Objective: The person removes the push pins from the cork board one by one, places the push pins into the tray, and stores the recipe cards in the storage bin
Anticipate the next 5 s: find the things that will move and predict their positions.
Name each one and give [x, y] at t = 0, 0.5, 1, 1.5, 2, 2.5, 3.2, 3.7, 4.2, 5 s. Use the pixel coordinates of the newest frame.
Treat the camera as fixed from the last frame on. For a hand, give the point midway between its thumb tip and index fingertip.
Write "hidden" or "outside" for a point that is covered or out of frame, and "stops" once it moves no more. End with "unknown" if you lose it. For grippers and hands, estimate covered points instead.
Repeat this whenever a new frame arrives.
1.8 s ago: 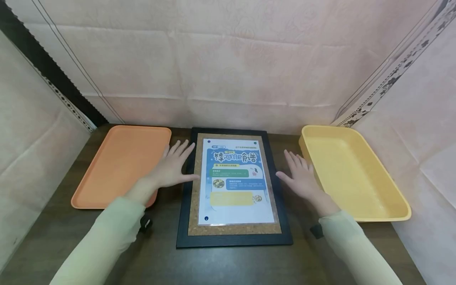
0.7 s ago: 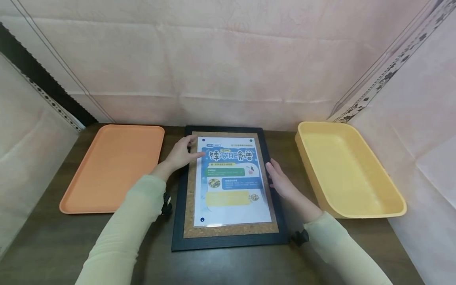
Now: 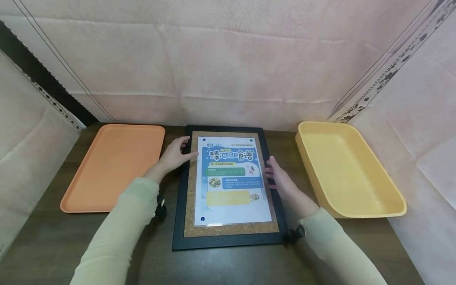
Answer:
purple push pin: [204, 140] [204, 140] [204, 140] [204, 140] [204, 139] hidden hidden hidden hidden [193, 135]
left hand: [192, 145] [190, 145] [193, 143] [203, 139] [203, 139] [203, 139] [202, 138] [202, 138] [201, 138] [189, 133]
right hand: [267, 159] [270, 161] [261, 173] stops

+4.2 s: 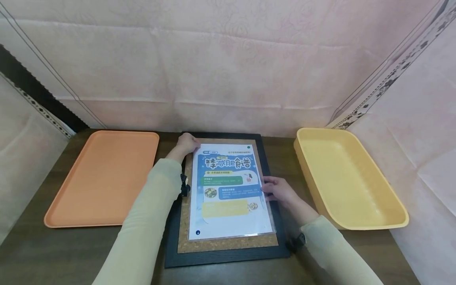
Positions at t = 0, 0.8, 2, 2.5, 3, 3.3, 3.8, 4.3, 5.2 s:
purple push pin: hidden [188, 143] [138, 148] [133, 158] [135, 160] [136, 160] [132, 163] stops
left hand: [196, 145] [185, 140] [136, 147] [131, 155] [133, 159] [134, 158] [132, 155] [149, 146] [190, 196]

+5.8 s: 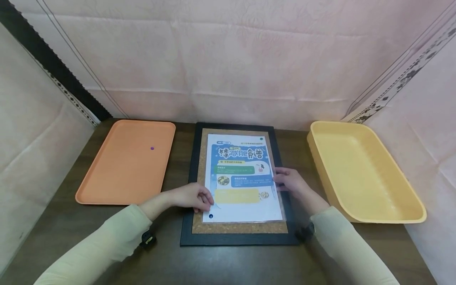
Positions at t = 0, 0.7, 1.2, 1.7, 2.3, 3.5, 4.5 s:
blue push pin: [211, 216] [211, 215] hidden hidden hidden [212, 213] [203, 172]
left hand: [210, 208] [211, 216] [211, 217] [211, 217] [210, 218] [211, 214] [199, 171]

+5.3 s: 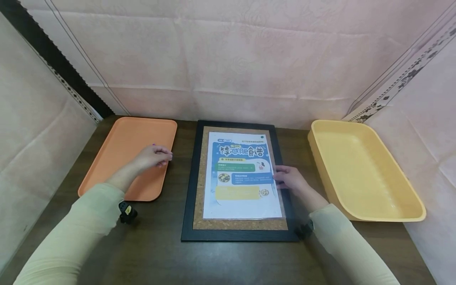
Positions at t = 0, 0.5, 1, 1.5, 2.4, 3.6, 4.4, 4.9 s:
blue push pin: [171, 159] [156, 152] [153, 155] stops
left hand: [170, 156] [155, 151] [151, 155] [150, 153] [163, 132] [227, 121] [256, 131] [259, 135]

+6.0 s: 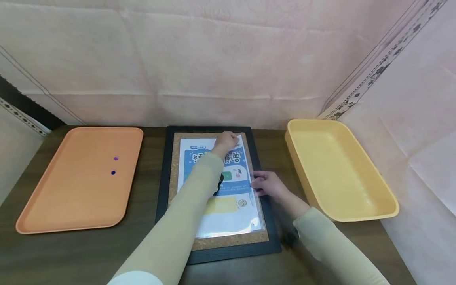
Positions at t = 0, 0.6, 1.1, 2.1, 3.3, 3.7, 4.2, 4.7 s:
dark green push pin: [238, 140] [237, 140] [230, 138] [215, 141] [177, 157] [166, 162] [157, 168] [156, 169]
left hand: [236, 138] [235, 138] [228, 137] [212, 139] [175, 152] [163, 157] [155, 163] [154, 164]

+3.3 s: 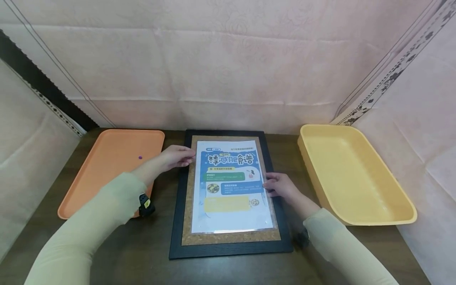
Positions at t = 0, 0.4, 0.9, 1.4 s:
dark green push pin: [195, 157] [185, 162] [177, 166] [176, 167]
left hand: [193, 152] [182, 157] [175, 162] [175, 162]

